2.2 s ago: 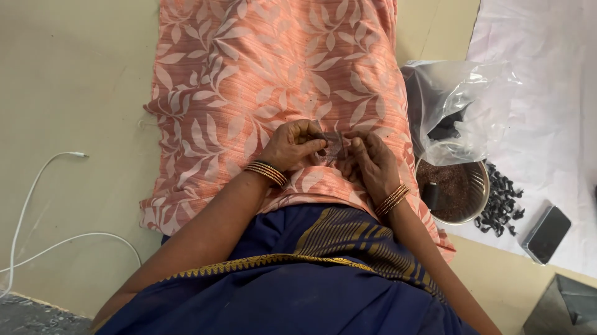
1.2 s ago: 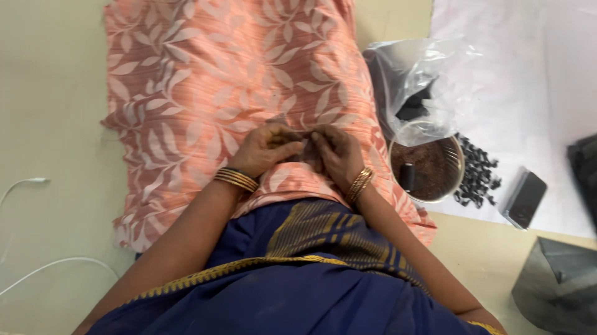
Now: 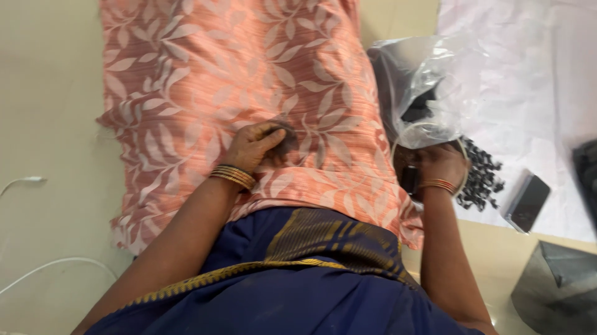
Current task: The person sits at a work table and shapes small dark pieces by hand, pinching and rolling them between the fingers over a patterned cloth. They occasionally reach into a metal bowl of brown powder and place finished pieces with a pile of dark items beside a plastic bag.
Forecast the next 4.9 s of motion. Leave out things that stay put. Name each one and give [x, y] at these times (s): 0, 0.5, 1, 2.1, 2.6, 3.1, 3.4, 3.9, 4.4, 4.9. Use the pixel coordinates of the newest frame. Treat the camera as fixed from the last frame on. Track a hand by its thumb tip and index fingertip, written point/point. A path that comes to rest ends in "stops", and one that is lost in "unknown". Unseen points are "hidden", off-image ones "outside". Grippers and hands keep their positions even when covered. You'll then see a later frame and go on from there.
small black mesh fabric piece: [283, 138] [279, 141] [278, 147] [279, 152] [283, 147] [302, 145] [305, 147] [295, 142] [282, 132] [275, 137]
left hand: [281, 132]/[288, 133] [279, 143]/[289, 135] [279, 150]/[292, 143] [281, 153]/[294, 145] [281, 148]/[291, 142] [298, 151]/[308, 140] [295, 148]/[309, 143] [290, 146]/[301, 135] [275, 136]/[286, 127] [267, 138]/[278, 134]
right hand: [422, 153]/[426, 151] [395, 134]/[395, 128] [282, 149]/[283, 149] [282, 147]/[275, 145] [304, 139]/[296, 128] [311, 126]/[309, 111] [316, 124]/[314, 115] [298, 121]/[294, 118] [288, 150]/[286, 121] [289, 148]/[286, 123]

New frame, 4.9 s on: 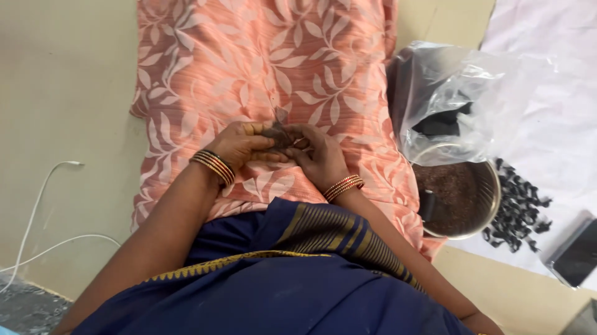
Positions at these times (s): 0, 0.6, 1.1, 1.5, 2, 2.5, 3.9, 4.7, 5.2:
small black mesh fabric piece: [278, 139] [286, 138] [291, 142] [291, 146] [295, 138] [292, 136] stops
left hand: [270, 139]/[284, 137] [281, 140]/[291, 138] [292, 142]/[293, 136] [294, 143]/[291, 138] [291, 140]/[296, 136] [289, 136]/[288, 134] [287, 145]/[293, 133] [287, 133]/[291, 123] [288, 135]/[291, 130]
right hand: [290, 151]/[288, 126] [302, 147]/[298, 140] [297, 150]/[299, 142] [296, 145]/[298, 138] [298, 146]/[297, 131] [298, 142]/[299, 134] [293, 142]/[295, 135] [289, 146]/[286, 122] [290, 139]/[288, 134]

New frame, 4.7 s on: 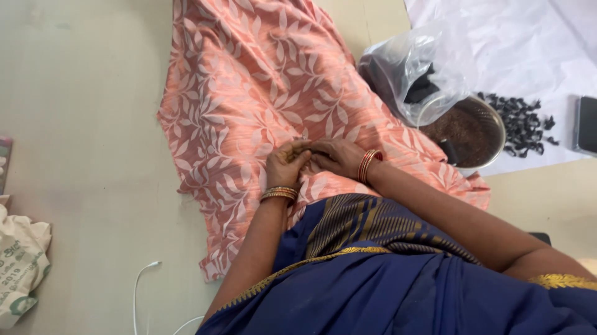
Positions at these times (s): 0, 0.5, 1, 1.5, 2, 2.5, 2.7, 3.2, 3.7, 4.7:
left hand: [309, 153]/[309, 144] [311, 152]/[312, 147] [308, 150]/[307, 154] [312, 155]/[311, 157] [310, 151]/[310, 156] [307, 148]/[306, 156] [309, 152]/[309, 158] [297, 150]/[298, 154] [302, 150]/[301, 154] [303, 148]/[302, 155]
right hand: [316, 161]/[305, 144] [315, 155]/[310, 154] [318, 163]/[310, 146] [319, 160]/[317, 165] [315, 163]/[318, 157] [311, 163]/[316, 156] [314, 164]/[317, 157] [304, 167]/[305, 155] stops

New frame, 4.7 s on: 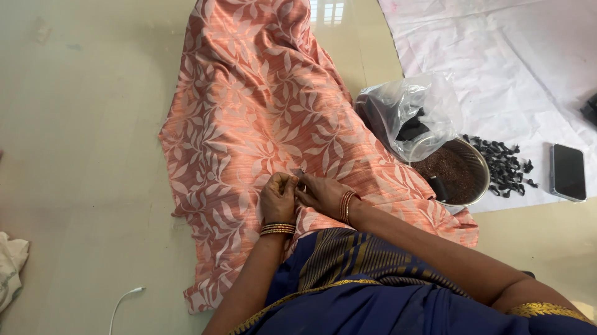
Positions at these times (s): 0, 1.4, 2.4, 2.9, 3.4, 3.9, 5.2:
small black mesh fabric piece: [298, 185] [300, 186] [302, 186] [363, 161] [530, 186] hidden hidden
left hand: [297, 177]/[296, 184] [301, 175]/[299, 182] [300, 178]/[297, 187] [294, 173]/[308, 185] [294, 175]/[307, 189] [295, 178]/[309, 193] [302, 169]/[315, 183]
right hand: [296, 194]/[300, 181] [306, 200]/[300, 178] [307, 187]/[306, 184] [359, 168]/[358, 164] [529, 181]/[534, 184] [509, 156]/[514, 158] [463, 135]/[458, 139]

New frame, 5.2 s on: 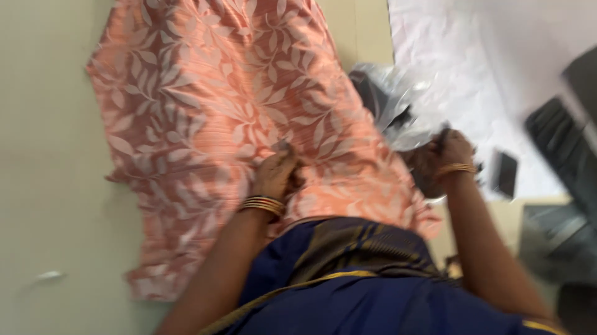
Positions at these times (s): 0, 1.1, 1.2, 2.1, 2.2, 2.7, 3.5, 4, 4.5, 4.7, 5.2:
small black mesh fabric piece: [442, 136] [347, 145] [328, 155] [316, 170] [319, 168] [304, 166] [312, 174] [313, 177] stops
left hand: [292, 148]/[303, 164] [294, 177]/[298, 174] [302, 178]/[303, 164] [322, 181]/[322, 171] [320, 178]/[320, 173] [307, 166]/[305, 165] [314, 176]/[317, 175] [311, 172]/[318, 168] [313, 179]/[321, 168] stops
right hand: [448, 130]/[443, 133] [361, 137]/[351, 146] [342, 144]/[336, 154] [323, 168]/[327, 167] [326, 161]/[334, 164] [350, 153]/[352, 159] [438, 166]/[450, 165] [443, 164]/[450, 164] [345, 164]/[343, 165] [323, 173]/[323, 168] [329, 179]/[318, 172]

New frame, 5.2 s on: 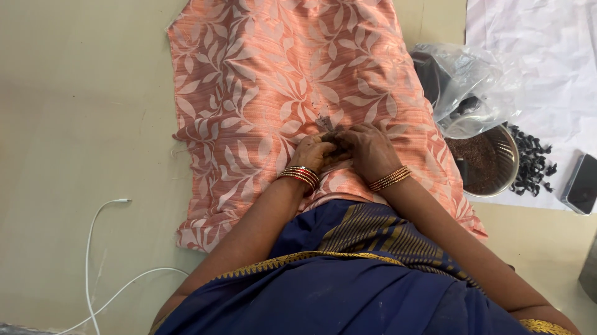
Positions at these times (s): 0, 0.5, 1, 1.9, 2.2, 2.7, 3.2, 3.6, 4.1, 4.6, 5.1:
left hand: [335, 147]/[344, 138] [334, 146]/[345, 138] [334, 145]/[346, 139] [334, 149]/[341, 137] [340, 149]/[340, 141] [341, 145]/[339, 144] [345, 147]/[343, 147] [344, 151]/[344, 151] [338, 155]/[344, 140] stops
right hand: [350, 146]/[339, 137] [348, 141]/[343, 132] [358, 149]/[348, 132] [359, 148]/[358, 142] [359, 149]/[358, 143] [357, 148]/[358, 142] [358, 149]/[356, 127] [356, 150]/[354, 142] [362, 141]/[360, 134] [359, 143]/[358, 136] [359, 148]/[351, 138]

